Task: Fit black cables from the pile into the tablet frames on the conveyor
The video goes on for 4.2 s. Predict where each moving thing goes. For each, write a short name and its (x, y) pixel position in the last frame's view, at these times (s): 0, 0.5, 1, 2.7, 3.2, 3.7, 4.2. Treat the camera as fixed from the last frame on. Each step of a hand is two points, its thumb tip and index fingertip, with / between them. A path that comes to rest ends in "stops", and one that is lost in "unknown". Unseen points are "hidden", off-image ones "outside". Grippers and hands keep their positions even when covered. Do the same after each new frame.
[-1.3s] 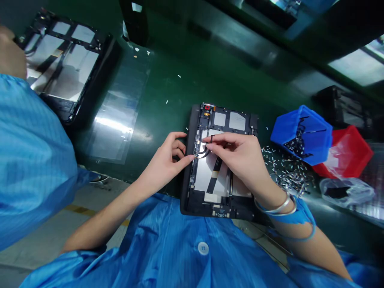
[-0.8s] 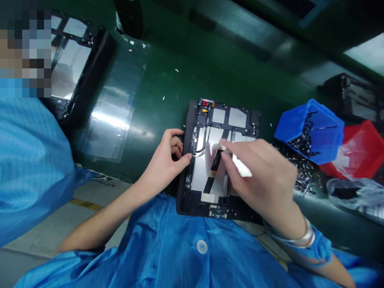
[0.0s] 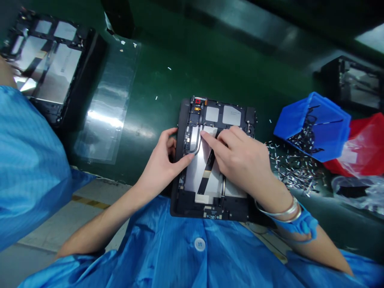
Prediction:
black tablet frame with silver panels: (214, 160) (214, 162) (210, 160) (229, 170) (241, 71) (249, 3) outside
short black cable: (198, 144) (198, 144) (200, 144) (206, 133) hidden hidden hidden
left hand: (194, 154)/(180, 132) (194, 153)/(180, 132) (194, 153)/(180, 132) (187, 194)/(177, 156) unknown
right hand: (215, 144)/(202, 134) (210, 126)/(205, 126) (203, 126)/(209, 133) (241, 193)/(231, 172) (321, 177)/(308, 169) (322, 132)/(312, 134) (344, 123)/(336, 127)

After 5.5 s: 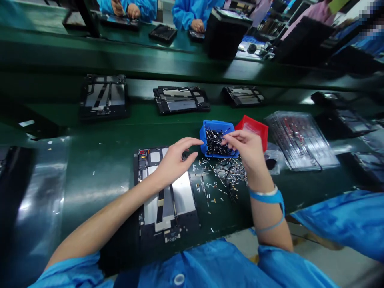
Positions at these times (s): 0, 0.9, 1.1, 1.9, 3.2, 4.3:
short black cable: (224, 140) (224, 148) (226, 154) (209, 162) (216, 160) (219, 169)
left hand: (196, 153)/(208, 145) (196, 155)/(204, 144) (205, 158)/(210, 146) (206, 166)/(214, 167) (204, 169)/(214, 162) (205, 176)/(216, 174)
right hand: (227, 137)/(227, 140) (223, 140)/(223, 143) (233, 143)/(233, 146) (213, 161)/(210, 163) (225, 168)/(224, 163) (228, 167)/(222, 168)

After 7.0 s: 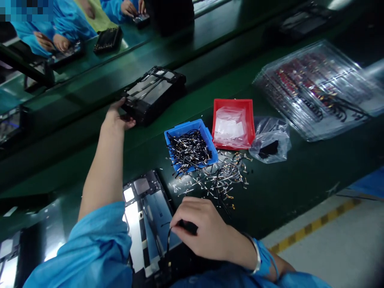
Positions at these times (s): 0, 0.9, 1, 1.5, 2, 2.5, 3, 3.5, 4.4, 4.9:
black tablet frame with silver panels: (153, 92) (111, 263) (122, 260) (136, 255) (136, 255) (129, 258) (124, 260) (118, 265) outside (81, 146)
short black cable: (169, 240) (168, 263) (166, 251) outside (91, 275) (96, 271) (100, 264) (102, 265) outside hidden
left hand: (125, 97)/(131, 104) outside outside outside outside/(92, 275) (92, 287)/(92, 272) (96, 282)/(93, 271) (95, 282)/(94, 270) outside (84, 159)/(70, 152)
right hand: (174, 224)/(173, 233) (172, 252)/(168, 259) (169, 247)/(164, 242) outside/(94, 286) (90, 287)/(88, 264) (99, 275)/(88, 261) (118, 276)/(103, 275) (111, 255)/(107, 249) (116, 282)/(122, 226) (199, 173)/(198, 170)

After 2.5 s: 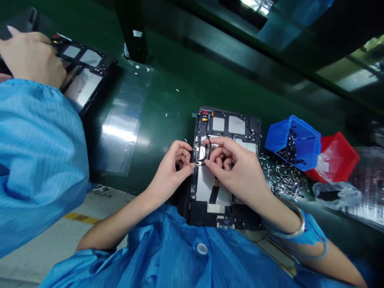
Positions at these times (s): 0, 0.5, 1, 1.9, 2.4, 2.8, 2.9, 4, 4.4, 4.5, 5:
black tablet frame with silver panels: (224, 170) (224, 169) (223, 170) (192, 144) (220, 44) (213, 50) (212, 49) (165, 24) stops
short black cable: (208, 155) (207, 153) (207, 155) (223, 132) hidden hidden hidden hidden hidden hidden hidden
short black cable: hidden hidden hidden hidden (308, 166) (337, 157) (342, 156) (338, 158) (362, 173) (363, 171) (327, 168)
left hand: (196, 162)/(192, 152) (200, 162)/(193, 152) (202, 162)/(193, 152) (208, 187)/(195, 149) (246, 59)/(245, 38) (231, 59)/(229, 44) (231, 57)/(225, 39) (310, 166)/(312, 156) (339, 172)/(335, 175) (346, 176)/(340, 177) (323, 170)/(325, 176)
right hand: (209, 159)/(202, 142) (220, 174)/(208, 163) (223, 156)/(209, 148) (279, 180)/(282, 147) (311, 166)/(306, 163) (331, 155)/(326, 160) (336, 152)/(331, 157) (355, 151)/(344, 158) (375, 165)/(363, 172) (366, 165)/(356, 171) (335, 172)/(321, 168)

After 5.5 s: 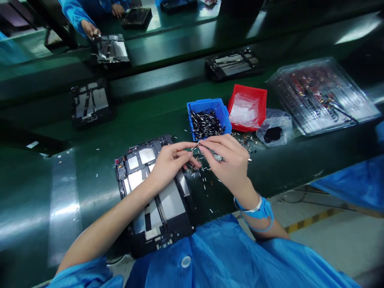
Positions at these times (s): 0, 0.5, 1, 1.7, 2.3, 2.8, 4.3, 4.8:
black tablet frame with silver panels: (154, 198) (154, 198) (154, 198) (150, 201) (149, 200) (146, 199) (140, 201) (138, 200)
short black cable: (198, 145) (190, 145) (143, 193) (125, 200) (130, 197) (129, 195) (131, 194) (123, 194)
left hand: (196, 153)/(202, 147) (179, 163)/(186, 146) (133, 202)/(159, 159) (114, 204)/(120, 196) (123, 207)/(120, 197) (122, 206)/(120, 197) (128, 202)/(122, 195) (124, 236)/(117, 216)
right hand: (205, 146)/(197, 147) (197, 152)/(188, 149) (139, 203)/(140, 192) (122, 197)/(131, 198) (130, 191)/(135, 192) (135, 202)/(134, 196) (132, 194)/(131, 185) (165, 199)/(170, 170)

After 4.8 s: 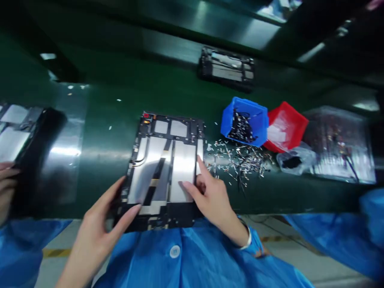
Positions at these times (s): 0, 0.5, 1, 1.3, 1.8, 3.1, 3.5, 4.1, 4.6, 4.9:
black tablet frame with silver panels: (163, 172) (135, 77) (94, 28) stops
black tablet frame with silver panels: (227, 67) (227, 67) (227, 67) (227, 67) (227, 67) (227, 67) (227, 67) (207, 91) (178, 125) (181, 169)
short black cable: hidden hidden (256, 150) (239, 152) (227, 160) (231, 159) (235, 150) (243, 149) (239, 155) (233, 158)
left hand: (135, 201)/(129, 178) (135, 86)/(110, 88) (142, 58)/(131, 37) (231, 147)/(229, 149) (226, 163)/(237, 168) (227, 164)/(232, 160) (198, 101)/(198, 94) unknown
right hand: (186, 181)/(195, 155) (243, 149)/(234, 147) (259, 150)/(254, 151) (249, 155)/(241, 152) (231, 161)/(229, 158) (239, 156)/(231, 153) (237, 151)/(235, 148) (247, 150)/(244, 144) (244, 153)/(245, 153) (236, 156)/(241, 158)

